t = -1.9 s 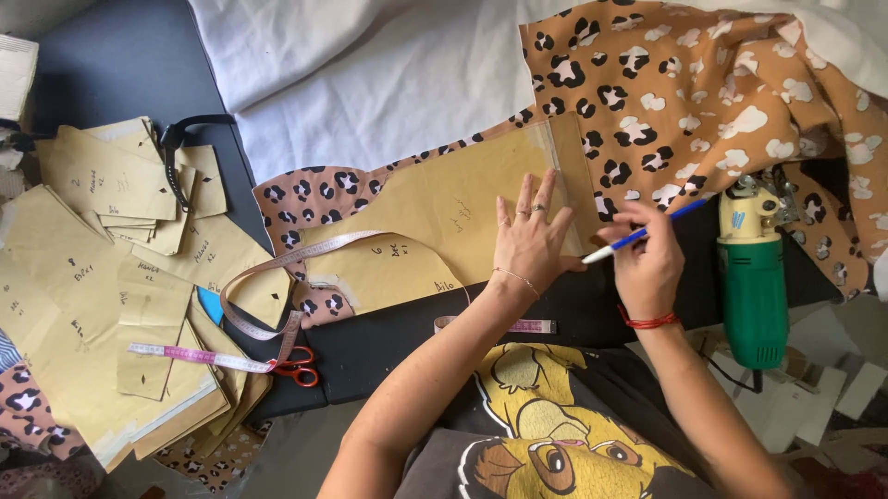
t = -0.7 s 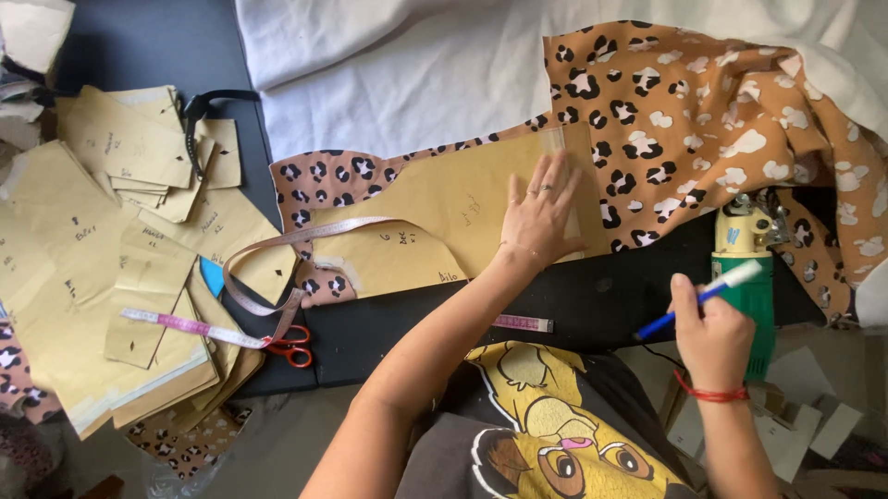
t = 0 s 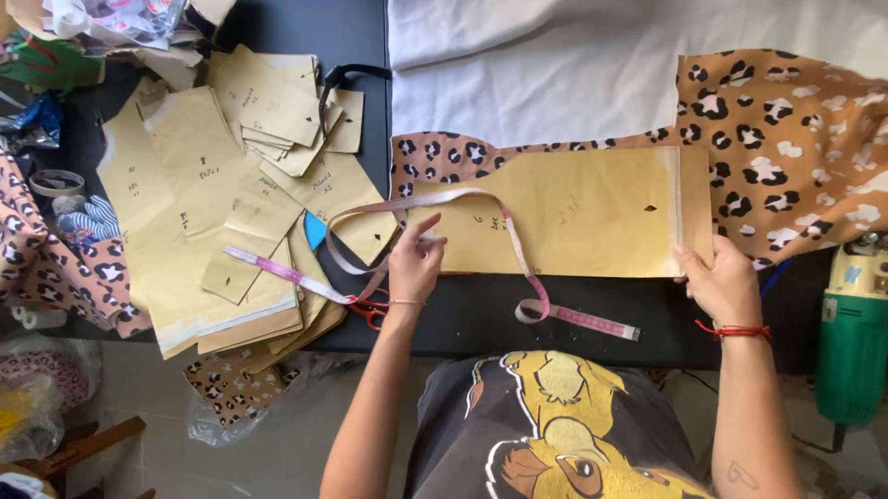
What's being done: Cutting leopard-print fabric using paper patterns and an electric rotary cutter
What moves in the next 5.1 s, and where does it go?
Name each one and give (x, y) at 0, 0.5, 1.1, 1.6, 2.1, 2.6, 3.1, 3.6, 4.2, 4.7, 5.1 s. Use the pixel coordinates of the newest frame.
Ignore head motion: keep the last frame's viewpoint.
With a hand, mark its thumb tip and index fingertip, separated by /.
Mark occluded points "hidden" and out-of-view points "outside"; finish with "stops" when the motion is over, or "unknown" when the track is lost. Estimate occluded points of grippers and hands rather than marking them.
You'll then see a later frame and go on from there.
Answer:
long paper pattern with brown hem: (562, 215) (514, 262) (562, 279) (850, 197) outside stops
pink and white measuring tape: (375, 229) (358, 220) (296, 232) (226, 229) (268, 228) stops
green electric rotary cutter: (853, 333) (853, 333) (853, 333) (853, 335) (852, 337) (835, 458) (759, 376) (754, 348) (756, 248) (811, 194) (839, 136)
left hand: (437, 247)/(445, 217) (399, 250)/(392, 214) (192, 191)/(209, 191) (222, 225)/(190, 231) (540, 310)/(561, 281) (665, 307)/(686, 268) (669, 302)/(692, 269) (666, 299)/(689, 264) (666, 295)/(687, 259) (630, 250)/(655, 225) (608, 230)/(624, 206)
right hand: (680, 252)/(689, 257) (614, 334)/(616, 337) (626, 381)/(637, 408) (816, 320)/(825, 310) (813, 324)/outside (840, 424)/(835, 419) (730, 374)/(742, 358) (720, 339)/(734, 331) (719, 243)/(723, 247) (774, 199)/(779, 185) (850, 165)/(820, 116)

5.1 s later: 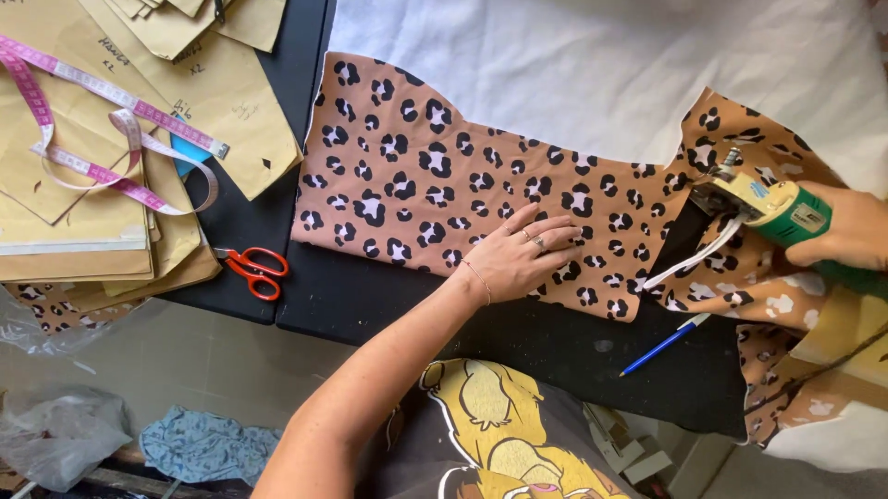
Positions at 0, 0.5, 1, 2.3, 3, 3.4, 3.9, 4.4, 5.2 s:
green electric rotary cutter: (784, 219) (749, 194) (683, 172) (528, 94) (473, 119) (422, 135) (358, 126) (383, 267) (319, 327)
left hand: (557, 268)/(584, 251) (554, 265)/(577, 250) (553, 267)/(575, 249) (329, 229)/(324, 220) (324, 233)/(321, 222) (322, 233)/(318, 223) (321, 232)/(320, 219) (271, 261)/(276, 226) (266, 264)/(278, 240)
right hand: (784, 262)/(783, 199) (752, 237)/(741, 168) (693, 214)/(675, 164) (567, 122)/(537, 88) (503, 152)/(485, 116) (443, 173)/(433, 136) (372, 172)/(383, 128) (366, 311)/(384, 272) (294, 332)/(319, 332)

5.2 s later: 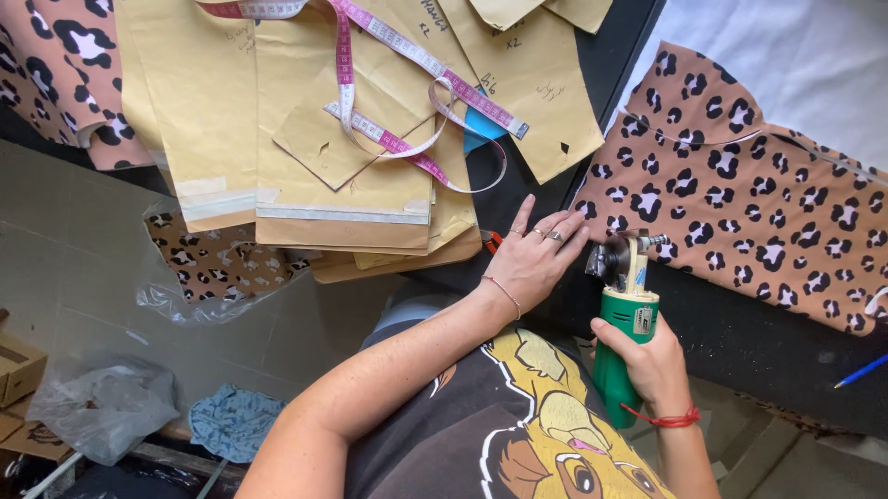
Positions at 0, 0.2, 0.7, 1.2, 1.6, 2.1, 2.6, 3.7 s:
green electric rotary cutter: (627, 319) (630, 313) (659, 272) (656, 224) (608, 287) (592, 250) (609, 209) (773, 361)
left hand: (565, 251)/(587, 228) (567, 249)/(588, 227) (561, 247)/(583, 232) (564, 242)/(583, 231) (550, 199)/(549, 193) (539, 190)/(559, 194) (530, 196)/(550, 200) (389, 230)/(386, 222)
right hand: (599, 323)/(611, 324) (582, 317)/(611, 314) (633, 292)/(652, 269) (639, 261)/(649, 214) (562, 287)/(587, 286) (556, 226)/(572, 253) (582, 169)/(589, 206) (732, 362)/(789, 370)

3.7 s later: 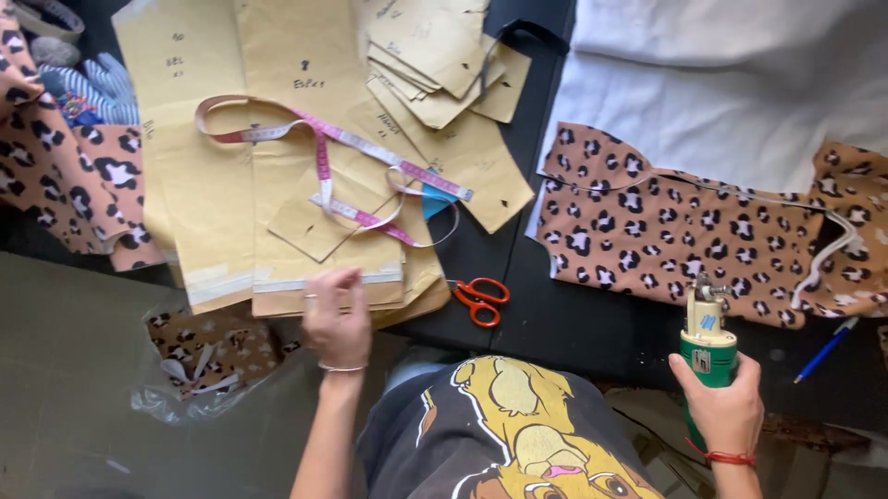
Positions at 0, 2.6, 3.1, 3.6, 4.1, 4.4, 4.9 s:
leopard-print cut panel: hidden (473, 205) (473, 205) (504, 212) (601, 247) (652, 245) (725, 255)
crumpled leopard-print fabric offcut: (69, 173) outside (4, 101) outside outside stops
left hand: (356, 279)/(352, 273) (16, 138)/(12, 131) (113, 204)/(65, 191) outside (514, 342)/(555, 299) (657, 319)/(633, 192) (476, 239)/(483, 206)

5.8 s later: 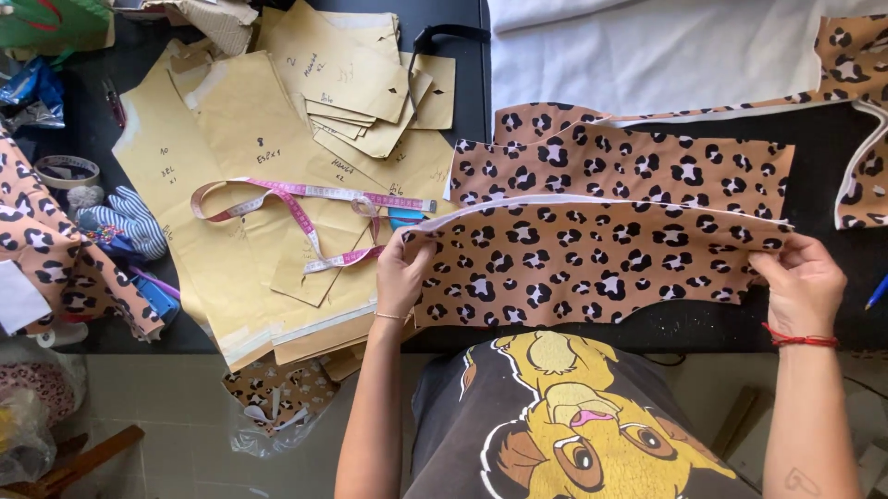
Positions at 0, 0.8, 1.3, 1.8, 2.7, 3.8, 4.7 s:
leopard-print cut panel: (590, 261) (628, 225) (591, 225) (600, 226) (605, 229) (602, 228) (597, 275)
leopard-print cut panel: hidden hidden hidden hidden hidden (634, 160) (596, 173)
left hand: (431, 244)/(434, 238) (394, 227)/(368, 205) (436, 206)/(422, 200) (432, 208)/(429, 210) (453, 187)/(432, 203) (442, 202)/(436, 213) (439, 242)/(424, 240)
right hand: (753, 252)/(773, 236) (833, 237)/(845, 247) (752, 228)/(763, 208) (776, 225)/(787, 227) (760, 210)/(782, 211) (783, 222)/(795, 222) (769, 267)/(790, 257)

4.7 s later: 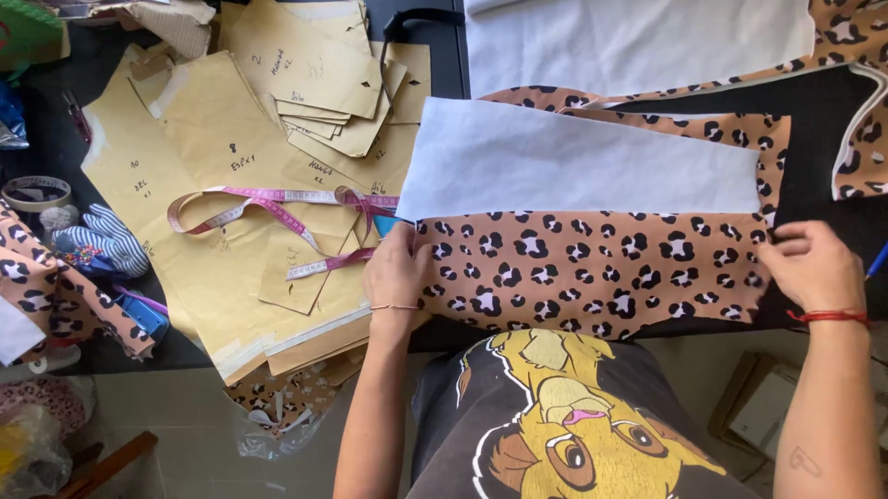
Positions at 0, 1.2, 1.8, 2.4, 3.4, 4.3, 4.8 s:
leopard-print cut panel: (590, 270) (603, 258) stops
leopard-print cut panel: (583, 164) (641, 85) (607, 123) (594, 132) (608, 137) (623, 138) (620, 138)
left hand: (426, 245)/(409, 245) (398, 131)/(408, 129) (440, 145)/(442, 127) (427, 166)/(428, 145) (445, 178)/(432, 153) (440, 181)/(433, 185) (435, 175)/(434, 183)

